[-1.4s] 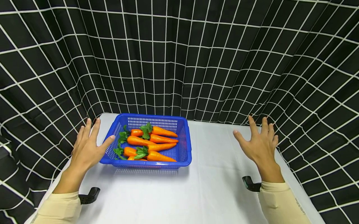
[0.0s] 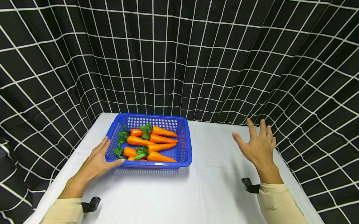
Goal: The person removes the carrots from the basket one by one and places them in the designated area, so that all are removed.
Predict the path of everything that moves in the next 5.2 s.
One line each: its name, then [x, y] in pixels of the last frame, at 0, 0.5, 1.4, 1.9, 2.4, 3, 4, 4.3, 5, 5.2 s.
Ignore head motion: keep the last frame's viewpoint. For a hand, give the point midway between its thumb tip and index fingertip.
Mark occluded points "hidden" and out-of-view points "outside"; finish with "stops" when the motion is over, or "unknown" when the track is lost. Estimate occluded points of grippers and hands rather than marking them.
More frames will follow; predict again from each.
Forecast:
orange carrot with green leaves: [158, 157] [158, 157] [158, 157] [158, 157] [158, 157] [158, 157] [158, 157] [159, 159] [158, 150] [157, 145]

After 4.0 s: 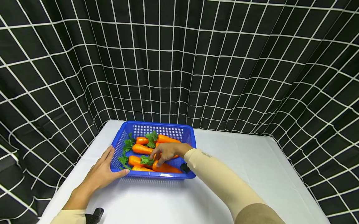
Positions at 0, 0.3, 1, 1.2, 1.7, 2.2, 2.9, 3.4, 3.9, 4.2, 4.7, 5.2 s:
orange carrot with green leaves: [164, 168] [164, 168] [162, 159] [162, 154] [170, 141] [193, 127] [212, 122] [215, 124] [210, 136] [210, 142] [208, 147] [205, 147]
right hand: [157, 164] [159, 166] [158, 153] [158, 145] [169, 131] [195, 114] [214, 108] [219, 112] [213, 126] [211, 132] [210, 137] [209, 139]

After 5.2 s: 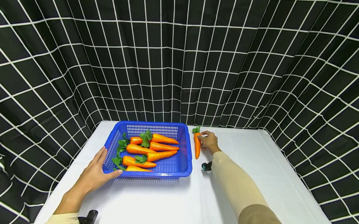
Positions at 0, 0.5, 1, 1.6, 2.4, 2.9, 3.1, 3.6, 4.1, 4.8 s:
orange carrot with green leaves: [197, 144] [198, 144] [191, 147] stops
right hand: [203, 135] [203, 136] [206, 133] [202, 112] [175, 100] [158, 120] [154, 127] [152, 146] [153, 153] [156, 159]

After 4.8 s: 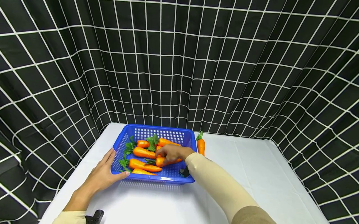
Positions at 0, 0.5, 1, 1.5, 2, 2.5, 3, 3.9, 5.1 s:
orange carrot with green leaves: [166, 161] [166, 161] [162, 153] [161, 142] [167, 131] [180, 127] [199, 127] [226, 127] [227, 131]
right hand: [162, 162] [162, 162] [158, 150] [160, 135] [168, 124] [186, 121] [207, 120] [237, 118] [234, 122]

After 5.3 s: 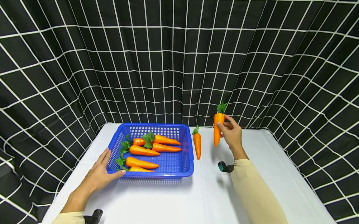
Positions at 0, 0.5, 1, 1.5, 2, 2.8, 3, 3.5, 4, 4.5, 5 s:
orange carrot with green leaves: [218, 128] [214, 138] [212, 143] [212, 146] [212, 147] [208, 148] stops
right hand: [224, 119] [219, 129] [217, 135] [216, 139] [216, 140] [219, 137] [220, 134] [220, 118] [219, 108] [215, 106] [212, 103]

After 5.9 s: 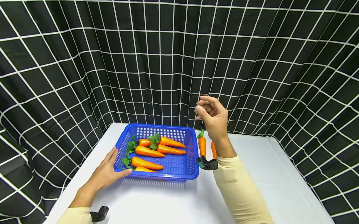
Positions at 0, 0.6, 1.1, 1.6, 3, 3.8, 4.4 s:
right hand: [202, 102] [186, 108] [177, 115] [168, 127] [165, 149] [168, 151] [167, 153]

